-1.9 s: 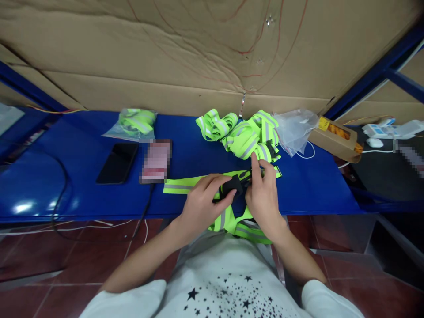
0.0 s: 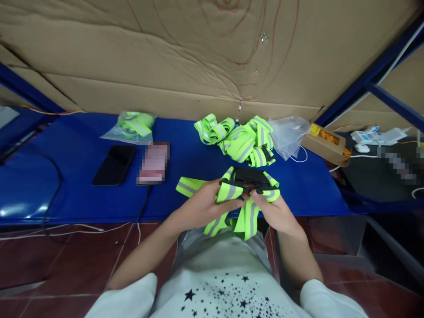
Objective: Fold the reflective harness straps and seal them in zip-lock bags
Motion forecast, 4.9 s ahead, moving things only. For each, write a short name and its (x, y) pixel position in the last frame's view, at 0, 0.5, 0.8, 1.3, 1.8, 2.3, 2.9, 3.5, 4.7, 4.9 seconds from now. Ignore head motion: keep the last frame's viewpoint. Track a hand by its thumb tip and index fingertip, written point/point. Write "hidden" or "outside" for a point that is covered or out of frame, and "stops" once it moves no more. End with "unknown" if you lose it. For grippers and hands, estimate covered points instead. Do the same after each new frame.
neon green reflective harness with black buckle: (240, 196) (236, 196) (239, 198) (240, 207) (246, 204) (242, 203) (248, 199) (250, 199) (258, 215) (263, 230)
left hand: (243, 203)/(246, 191) (250, 208)/(256, 196) (250, 207)/(255, 201) (251, 214)/(252, 210) (255, 219)/(251, 212) (253, 219)/(253, 214) (250, 224)/(248, 219) (249, 228)/(240, 221) (254, 251)/(256, 257) (257, 280)/(260, 274)
right hand: (250, 194)/(240, 194) (244, 195)/(234, 174) (247, 197)/(241, 176) (250, 200)/(242, 185) (258, 187)/(256, 193) (251, 192)/(241, 182) (248, 202)/(247, 176) (264, 187)/(260, 200) (267, 195)/(261, 195) (271, 204)/(266, 213)

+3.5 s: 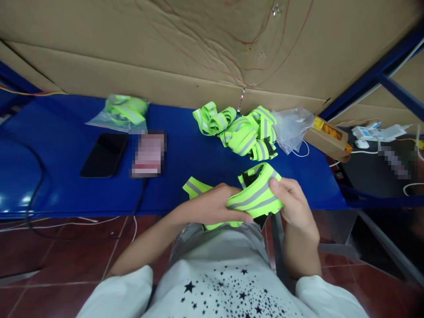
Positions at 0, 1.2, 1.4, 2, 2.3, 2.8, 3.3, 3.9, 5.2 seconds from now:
neon green reflective harness with black buckle: (254, 194) (263, 212) (269, 227) (252, 202) (244, 204) (241, 203) (245, 205) (251, 196) (249, 196)
left hand: (253, 225)/(243, 217) (259, 249)/(260, 254) (264, 279)/(266, 272) (254, 229)/(257, 227) (247, 219)/(250, 221) (249, 215)/(244, 217) (255, 222)/(255, 213) (259, 219)/(255, 211) (242, 219)/(239, 214)
right hand: (270, 183)/(264, 196) (274, 191)/(266, 191) (280, 202)/(272, 210) (263, 182)/(259, 190) (254, 176)/(249, 175) (235, 208)/(235, 174) (239, 202)/(238, 178) (249, 187)/(251, 178) (251, 187)/(250, 187)

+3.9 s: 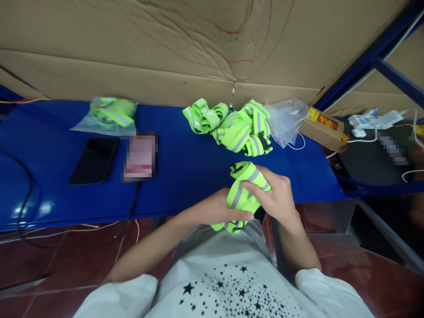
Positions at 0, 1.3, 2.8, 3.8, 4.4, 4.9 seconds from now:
neon green reflective harness with black buckle: (244, 193) (243, 193) (242, 187) (231, 194) (229, 187) (238, 186)
left hand: (253, 215)/(250, 207) (237, 216)/(235, 212) (247, 220)/(249, 213) (237, 217)/(243, 226) (229, 206)/(226, 212) (244, 215)/(239, 203)
right hand: (242, 184)/(244, 174) (243, 184)/(243, 184) (243, 176)/(246, 159) (241, 179)/(233, 168) (217, 205)/(222, 166) (228, 198)/(232, 165)

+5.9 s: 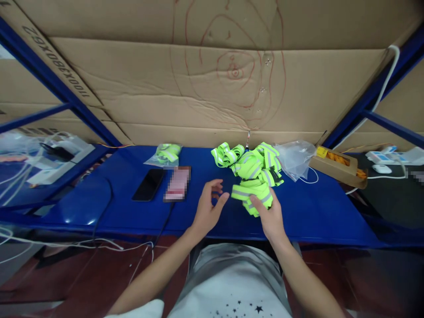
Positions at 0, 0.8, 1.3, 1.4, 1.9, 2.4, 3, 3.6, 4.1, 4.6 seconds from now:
neon green reflective harness with black buckle: (254, 195) (245, 206) (242, 204) (240, 202) (229, 200) (232, 203) (234, 208) (234, 208) (231, 205) (222, 194)
clear zip-lock bag: (295, 158) (295, 158) (295, 158) (295, 158) (288, 152) (286, 149) (236, 170) (241, 170) (238, 169) (231, 164)
left hand: (228, 196)/(226, 186) (235, 209)/(235, 190) (238, 216)/(233, 188) (236, 215)/(232, 187) (221, 197)/(231, 189) (224, 201)/(232, 189) (233, 213)/(230, 192) (234, 210)/(229, 191) (233, 208)/(227, 192) (222, 197)/(214, 185)
right hand: (252, 197)/(255, 187) (238, 215)/(251, 193) (246, 211)/(250, 189) (244, 212)/(248, 191) (277, 155)/(281, 152) (284, 156)/(283, 155) (238, 191)/(230, 189) (240, 193)/(235, 196) (241, 189)/(233, 185) (241, 190)/(236, 191)

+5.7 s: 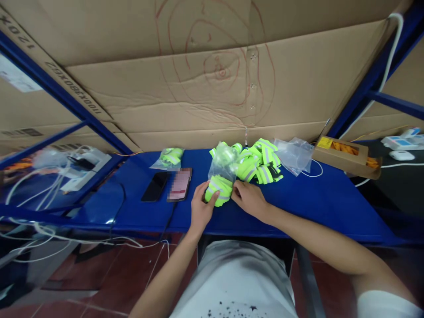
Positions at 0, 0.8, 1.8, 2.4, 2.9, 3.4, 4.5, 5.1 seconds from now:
neon green reflective harness with black buckle: (219, 191) (221, 191) (224, 190) (224, 187) (229, 182) (232, 186) (218, 184) (216, 184)
clear zip-lock bag: (224, 163) (228, 165) (227, 167) (226, 163) (223, 162) (218, 190) (218, 184) (218, 183)
left hand: (218, 192)/(211, 183) (220, 191)/(216, 181) (223, 191)/(219, 181) (226, 195)/(218, 181) (226, 197)/(222, 179) (223, 199)/(226, 166) (221, 176)/(228, 172) (221, 180)/(229, 182)
right hand: (234, 191)/(235, 192) (236, 189)/(236, 189) (230, 186)/(231, 183) (230, 187)/(226, 183) (229, 192)/(226, 174) (242, 177)/(235, 175) (228, 184)/(222, 167) (226, 188)/(220, 174)

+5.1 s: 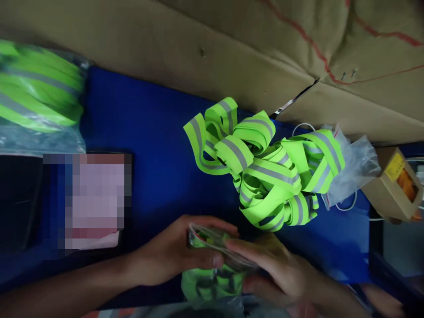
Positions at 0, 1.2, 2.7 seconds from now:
neon green reflective harness with black buckle: (213, 276) (205, 290) (193, 305)
clear zip-lock bag: (215, 265) (208, 279) (197, 290)
left hand: (227, 267)/(237, 238) (222, 249)/(223, 201) (227, 261)/(238, 224)
right hand: (239, 298)/(225, 248) (244, 262)/(239, 249) (242, 267)/(232, 259)

